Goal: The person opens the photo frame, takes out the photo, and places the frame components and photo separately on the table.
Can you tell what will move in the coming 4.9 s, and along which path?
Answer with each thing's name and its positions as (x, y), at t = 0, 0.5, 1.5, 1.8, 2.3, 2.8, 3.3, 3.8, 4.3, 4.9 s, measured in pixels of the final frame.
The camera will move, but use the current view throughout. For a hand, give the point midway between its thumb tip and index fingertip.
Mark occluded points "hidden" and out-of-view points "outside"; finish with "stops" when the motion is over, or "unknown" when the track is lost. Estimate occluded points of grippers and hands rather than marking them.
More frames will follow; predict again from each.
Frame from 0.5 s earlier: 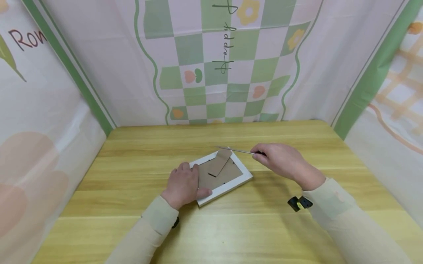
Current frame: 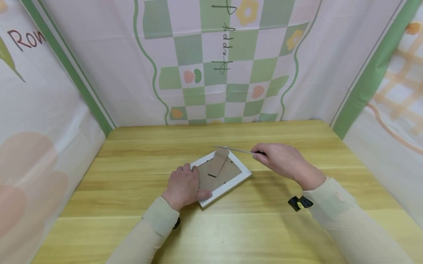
left hand: (211, 184) (209, 189) (210, 191) (210, 191) (210, 191) (215, 180) (217, 186) (215, 191) (216, 188) (220, 186)

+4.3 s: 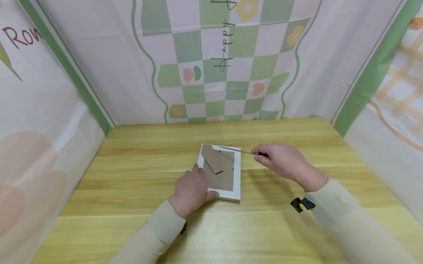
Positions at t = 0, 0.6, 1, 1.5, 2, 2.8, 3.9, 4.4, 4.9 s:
thin metal tool with black handle: (247, 153) (247, 156) (247, 159) (244, 160) (242, 162) (241, 148) (243, 160) (242, 153) (242, 147)
right hand: (262, 157) (263, 160) (262, 163) (259, 165) (258, 168) (256, 149) (258, 165) (258, 155) (257, 147)

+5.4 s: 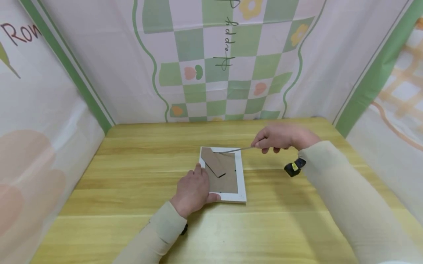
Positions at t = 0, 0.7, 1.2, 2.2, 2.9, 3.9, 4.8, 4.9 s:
thin metal tool with black handle: (246, 148) (247, 158) (244, 158) (242, 147) (243, 146) (245, 158) (241, 150) (242, 149)
right hand: (262, 147) (261, 161) (260, 162) (259, 146) (260, 145) (261, 162) (257, 149) (257, 149)

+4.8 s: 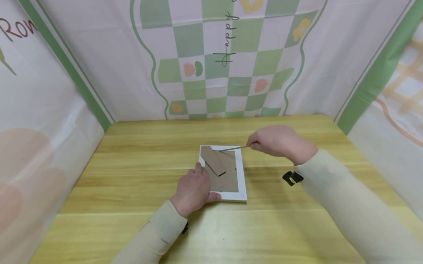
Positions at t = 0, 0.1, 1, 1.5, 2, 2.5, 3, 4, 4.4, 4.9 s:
right hand: (257, 147) (257, 146) (258, 140) (259, 138) (259, 143) (264, 150) (262, 155) (261, 146) (260, 142) (260, 140)

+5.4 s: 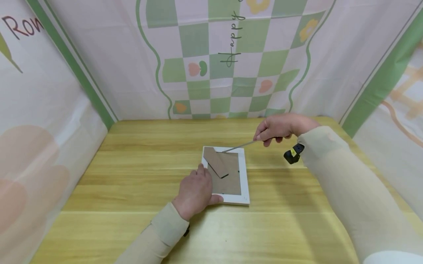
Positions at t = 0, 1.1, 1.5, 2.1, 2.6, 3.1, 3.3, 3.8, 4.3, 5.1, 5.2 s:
thin metal tool with black handle: (249, 143) (248, 145) (249, 148) (250, 151) (252, 150) (254, 151) stops
left hand: (222, 186) (222, 186) (222, 186) (222, 186) (222, 186) (222, 186) (222, 187) (224, 193) (211, 181) (215, 172) (215, 172)
right hand: (264, 140) (264, 142) (264, 147) (266, 153) (269, 152) (270, 156) (270, 156) (271, 157) stops

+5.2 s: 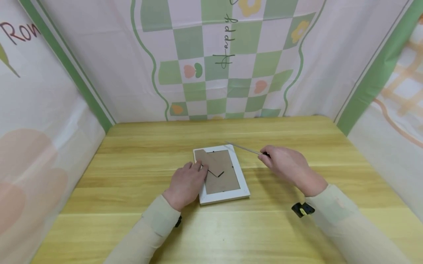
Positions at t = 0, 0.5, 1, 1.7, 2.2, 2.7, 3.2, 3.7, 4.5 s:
left hand: (212, 172) (212, 176) (210, 180) (210, 182) (213, 186) (215, 187) (215, 181) (216, 188) (215, 187)

